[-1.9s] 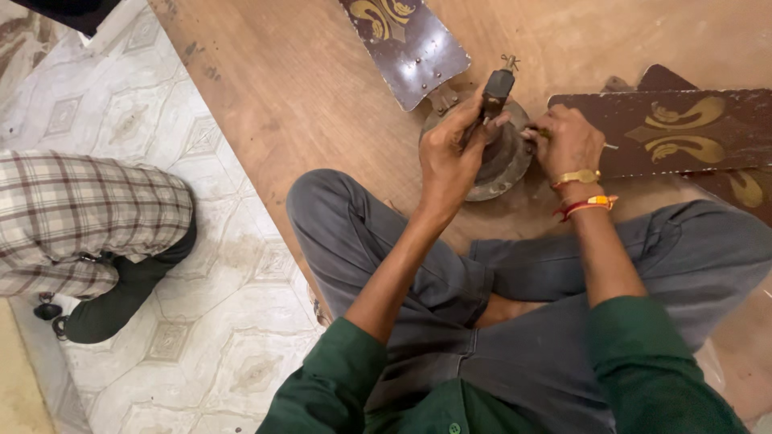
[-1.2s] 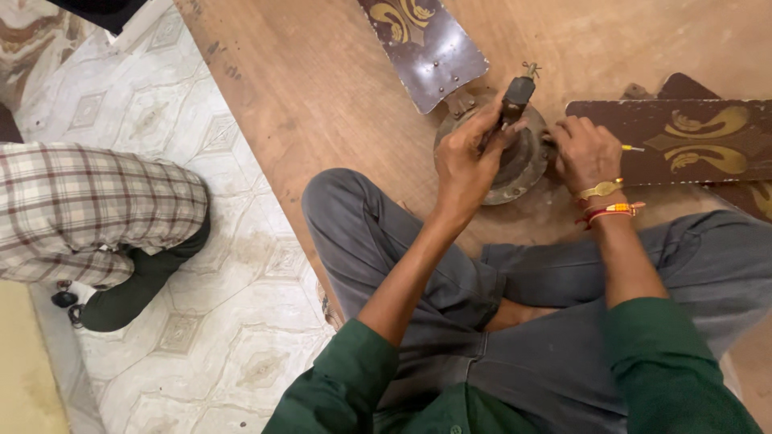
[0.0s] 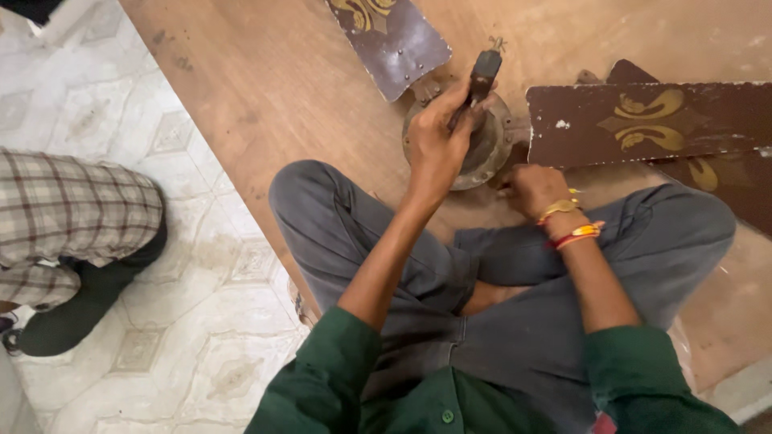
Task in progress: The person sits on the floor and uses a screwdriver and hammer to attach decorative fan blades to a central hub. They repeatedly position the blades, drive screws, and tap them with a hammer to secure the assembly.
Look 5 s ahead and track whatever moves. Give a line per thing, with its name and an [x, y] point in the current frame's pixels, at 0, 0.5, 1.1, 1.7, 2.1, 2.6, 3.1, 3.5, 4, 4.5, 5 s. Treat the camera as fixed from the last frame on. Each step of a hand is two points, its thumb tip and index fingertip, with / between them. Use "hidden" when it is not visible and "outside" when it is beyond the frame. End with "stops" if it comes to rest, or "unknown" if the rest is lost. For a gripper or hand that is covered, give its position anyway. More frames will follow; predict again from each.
yellow screwdriver: [573, 192] [558, 166] [537, 130] [533, 133] [533, 135] [518, 137] stops
right hand: [503, 195]/[503, 186] [513, 169]/[505, 162] [539, 122]/[554, 115] [535, 127]/[547, 121] [534, 126]/[547, 121] [525, 129]/[531, 114] [520, 133]/[519, 111] [531, 129]/[534, 106] [538, 134]/[544, 111] [521, 136]/[525, 114] [516, 138]/[520, 118]

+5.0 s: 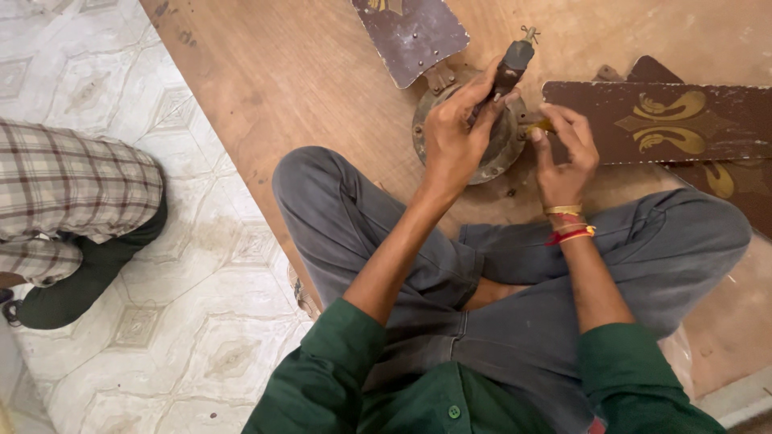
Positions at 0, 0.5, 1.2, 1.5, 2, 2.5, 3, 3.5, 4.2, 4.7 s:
yellow screwdriver: [542, 125] [546, 126] [537, 127] [542, 125] [546, 124] [543, 125] [543, 127] [575, 124] hidden hidden
right hand: [538, 129]/[544, 108] [539, 126]/[548, 104] [549, 121]/[554, 104] [543, 127]/[545, 107] [533, 126]/[542, 109] [534, 131]/[543, 111] [535, 129]/[542, 106] [588, 120]/[603, 89] [527, 131]/[537, 131] [523, 142]/[529, 123]

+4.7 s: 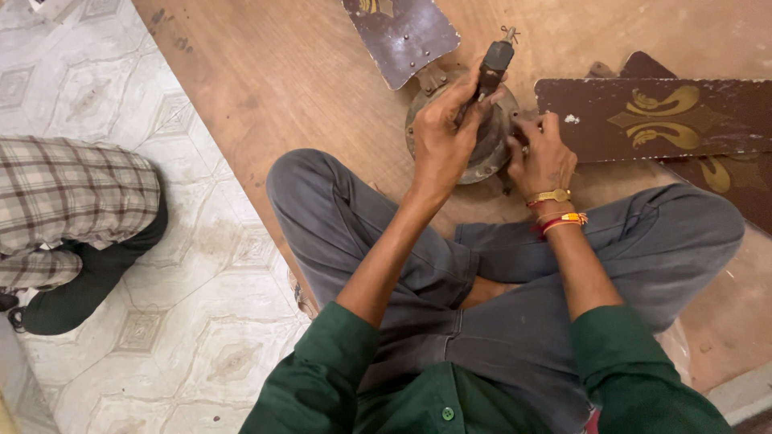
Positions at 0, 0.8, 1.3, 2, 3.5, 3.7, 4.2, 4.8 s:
yellow screwdriver: hidden [576, 171] [582, 169] [567, 201] hidden hidden [568, 189] [560, 160]
brown fan blade with gold motif: [657, 119] [657, 119] [657, 119] [657, 119] [747, 108] [717, 103] stops
round metal fan hub with downrod: [462, 128] [464, 128] [464, 129] [454, 129] [443, 129] stops
small metal screw: [513, 135] [514, 132] [516, 134] [500, 186] [499, 173] stops
left hand: [487, 100]/[487, 72] [489, 99]/[491, 73] [488, 100]/[488, 77] [483, 101]/[478, 67] [467, 95]/[464, 70] [469, 96]/[466, 71] [484, 94]/[472, 61] [482, 96]/[472, 60]
right hand: [511, 142]/[515, 124] [520, 149]/[511, 126] [526, 144]/[513, 127] [495, 200]/[499, 190] [647, 113]/[654, 103] [602, 141]/[593, 133] [504, 189]/[495, 184] [504, 185]/[502, 175]

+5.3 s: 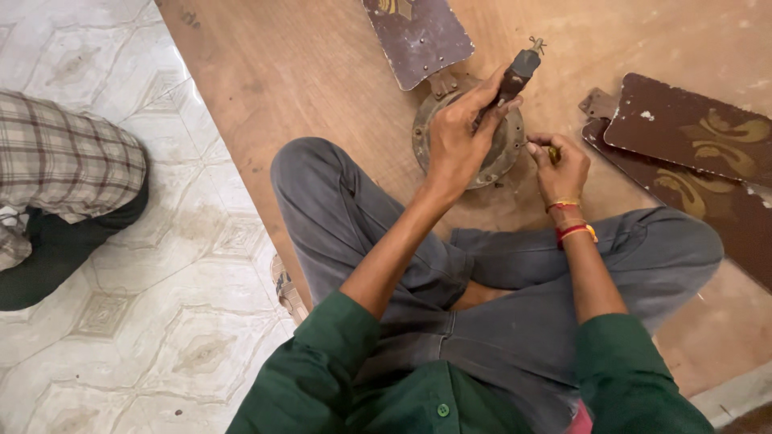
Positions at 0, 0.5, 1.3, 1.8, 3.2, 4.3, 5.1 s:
yellow screwdriver: [554, 153] hidden hidden hidden [539, 160] stops
left hand: [512, 105]/[506, 65] [514, 108]/[509, 72] [510, 108]/[507, 73] [510, 110]/[508, 79] [511, 106]/[515, 81] stops
right hand: [531, 144]/[533, 136] [526, 149]/[522, 142] [510, 152]/[529, 148] stops

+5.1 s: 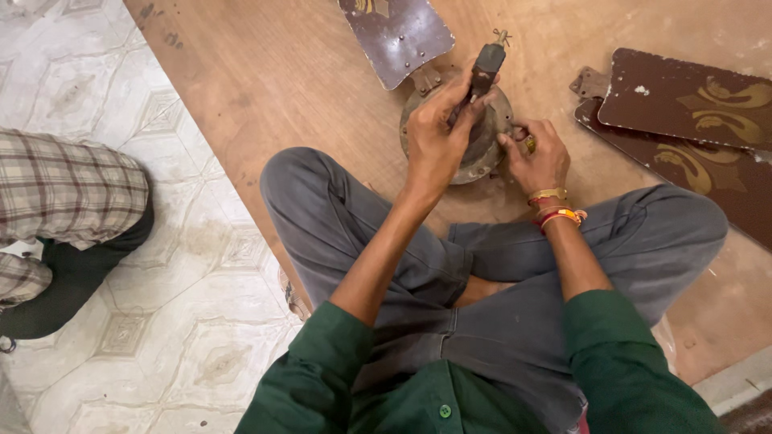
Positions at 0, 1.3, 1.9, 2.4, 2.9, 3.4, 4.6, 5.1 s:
yellow screwdriver: [530, 143] [529, 144] hidden hidden [542, 124] hidden [568, 152] [573, 157]
small metal screw: [492, 176] [492, 176] [492, 176] [504, 175] [517, 114] [507, 119] hidden hidden
left hand: [483, 99]/[486, 72] [483, 98]/[482, 73] [482, 101]/[482, 67] [485, 101]/[481, 61] [486, 104]/[481, 78] [488, 99]/[482, 66] [481, 101]/[472, 66] [481, 100]/[471, 63]
right hand: [503, 137]/[515, 128] [504, 138]/[515, 131] [508, 184]/[520, 175] [505, 176]/[510, 169] [522, 121]/[522, 112] [511, 121]/[510, 114] [494, 113]/[517, 127] [513, 112]/[525, 121]

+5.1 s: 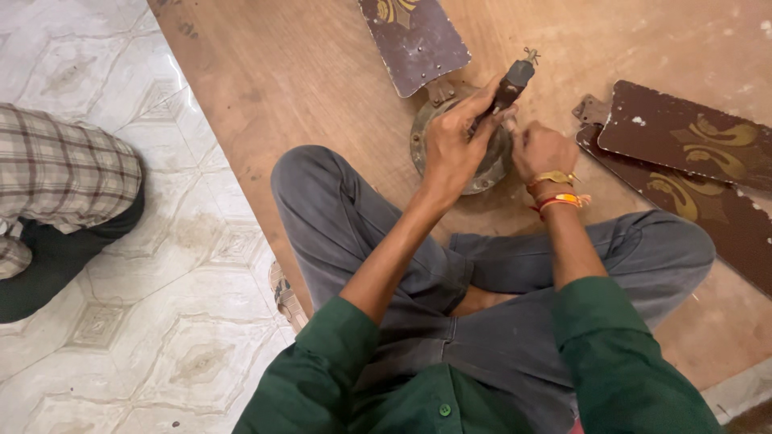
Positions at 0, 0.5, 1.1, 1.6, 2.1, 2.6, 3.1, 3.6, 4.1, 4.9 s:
yellow screwdriver: [575, 178] [560, 152] [549, 148] [548, 150] [540, 145] [545, 145] [537, 152] stops
left hand: [506, 113]/[500, 76] [502, 113]/[501, 76] [506, 113]/[510, 89] [504, 116]/[507, 76] [508, 114]/[507, 77] [509, 117]/[509, 87] [517, 113]/[514, 76] stops
right hand: [522, 130]/[532, 140] [573, 146]/[583, 142] [560, 147]/[576, 145] [558, 149]/[573, 147] [551, 149]/[557, 133] [549, 142]/[568, 128] [537, 151]/[548, 130] stops

